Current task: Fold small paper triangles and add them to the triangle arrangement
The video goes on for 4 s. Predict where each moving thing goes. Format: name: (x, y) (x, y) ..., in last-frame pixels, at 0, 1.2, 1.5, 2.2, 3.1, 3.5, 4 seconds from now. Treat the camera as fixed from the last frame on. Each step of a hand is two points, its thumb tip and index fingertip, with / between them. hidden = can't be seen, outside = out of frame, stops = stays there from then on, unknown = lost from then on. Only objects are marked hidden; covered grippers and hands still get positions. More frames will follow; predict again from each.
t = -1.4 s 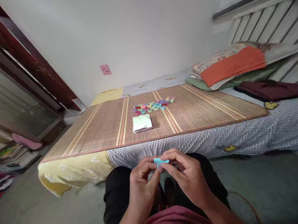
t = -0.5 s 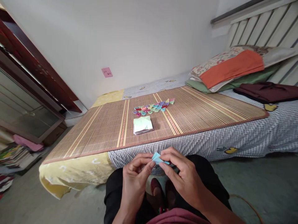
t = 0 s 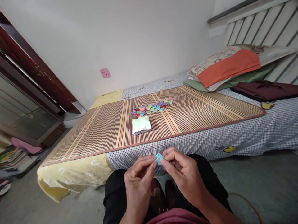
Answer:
light blue folded paper: (159, 159) (156, 162) (155, 162) (160, 165) (158, 162) (155, 160) (155, 160)
left hand: (157, 164)/(158, 161) (152, 160)/(153, 159) (151, 160)/(151, 158) (157, 164)/(156, 161) (159, 163)/(158, 170) (155, 161)/(155, 170) (155, 161)/(153, 169)
right hand: (162, 160)/(165, 168) (160, 165)/(163, 162) (161, 164)/(164, 170) (159, 161)/(160, 166) (157, 165)/(161, 171) (159, 162)/(160, 175) (159, 163)/(162, 173)

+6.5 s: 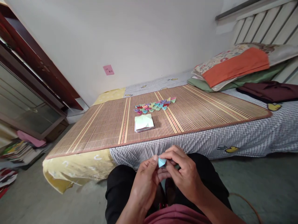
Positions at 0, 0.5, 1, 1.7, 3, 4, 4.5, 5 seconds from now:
left hand: (160, 155)/(168, 163) (160, 154)/(166, 154) (162, 156)/(167, 156) (161, 156)/(163, 151) (168, 159)/(170, 153) (164, 157)/(165, 169) (163, 159)/(164, 161) (164, 161)/(161, 153)
right hand: (168, 158)/(160, 161) (164, 161)/(158, 157) (166, 162)/(160, 158) (164, 163)/(158, 159) (165, 155)/(167, 163) (163, 160)/(158, 161) (162, 164)/(155, 161) (163, 166)/(156, 162)

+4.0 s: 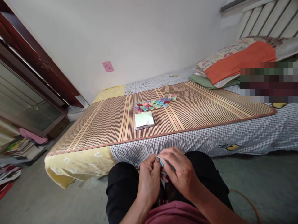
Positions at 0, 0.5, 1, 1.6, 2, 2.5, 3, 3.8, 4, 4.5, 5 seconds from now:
light blue folded paper: (161, 162) (160, 162) (163, 161) (157, 156) (159, 159) (156, 160) (158, 158) (158, 161) (159, 160) (157, 155) (161, 159)
left hand: (164, 156)/(165, 167) (163, 157)/(164, 159) (164, 159)/(161, 151) (158, 155)/(155, 154) (157, 154)/(158, 155) (156, 153)/(153, 163) (160, 154)/(155, 160) (160, 155)/(157, 165) (161, 154)/(156, 163) (165, 159)/(160, 160) (167, 161)/(157, 165)
right hand: (163, 159)/(157, 159) (162, 162)/(155, 159) (163, 164)/(156, 160) (157, 160)/(163, 167) (157, 164)/(158, 171) (155, 163)/(161, 170) (155, 164)/(161, 172) (159, 162)/(161, 166) (160, 160)/(162, 167) (160, 155)/(161, 164) (159, 155)/(158, 158)

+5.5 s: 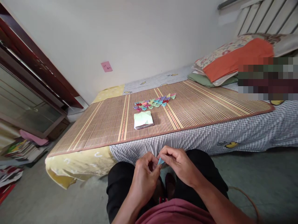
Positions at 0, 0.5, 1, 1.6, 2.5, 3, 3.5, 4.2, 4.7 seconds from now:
light blue folded paper: (161, 161) (159, 161) (159, 156) (164, 163) (159, 155) (158, 157) stops
left hand: (161, 163)/(158, 170) (160, 161)/(157, 169) (161, 159)/(155, 165) (162, 160)/(163, 159) (158, 158)/(157, 156) (158, 156)/(158, 160) (158, 156)/(157, 161) (161, 157)/(156, 163) (158, 153)/(155, 160)
right hand: (159, 155)/(160, 163) (160, 158)/(159, 163) (160, 153)/(159, 157) (161, 154)/(162, 155) (161, 158)/(161, 157) (162, 157)/(163, 163) (162, 155)/(162, 157) (160, 155)/(163, 165) (159, 155)/(165, 161)

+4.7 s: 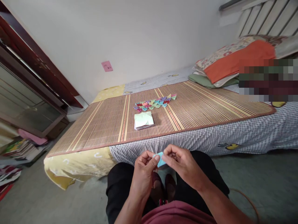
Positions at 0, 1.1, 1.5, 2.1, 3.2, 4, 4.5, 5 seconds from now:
light blue folded paper: (160, 159) (163, 151) (161, 152) (159, 152) (159, 153) (156, 153) (162, 157) (160, 159)
left hand: (160, 155)/(157, 162) (164, 156)/(162, 147) (157, 156)/(158, 154) (159, 157)/(157, 153) (159, 154)/(154, 156) (158, 153)/(156, 159) (162, 157)/(161, 163) (160, 160)/(158, 166)
right hand: (160, 157)/(166, 163) (173, 154)/(166, 156) (166, 155)/(163, 157) (165, 157)/(162, 160) (161, 154)/(164, 156) (160, 155)/(162, 161) (163, 158)/(170, 169) (162, 162)/(170, 173)

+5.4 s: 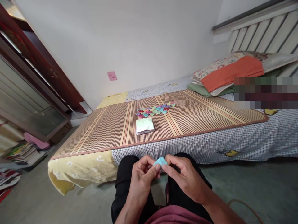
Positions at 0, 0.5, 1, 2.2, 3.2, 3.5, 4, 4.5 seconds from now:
light blue folded paper: (161, 162) (152, 141) (149, 111) (146, 114) stops
left hand: (162, 163)/(158, 171) (153, 140)/(152, 142) (149, 111)/(149, 113) (146, 113)/(146, 115) (147, 113)/(148, 115) (148, 114)/(148, 116) (147, 114)/(148, 116) (145, 113)/(146, 115)
right hand: (162, 163)/(172, 174) (152, 143)/(155, 149) (151, 107)/(150, 109) (150, 111)/(149, 114) stops

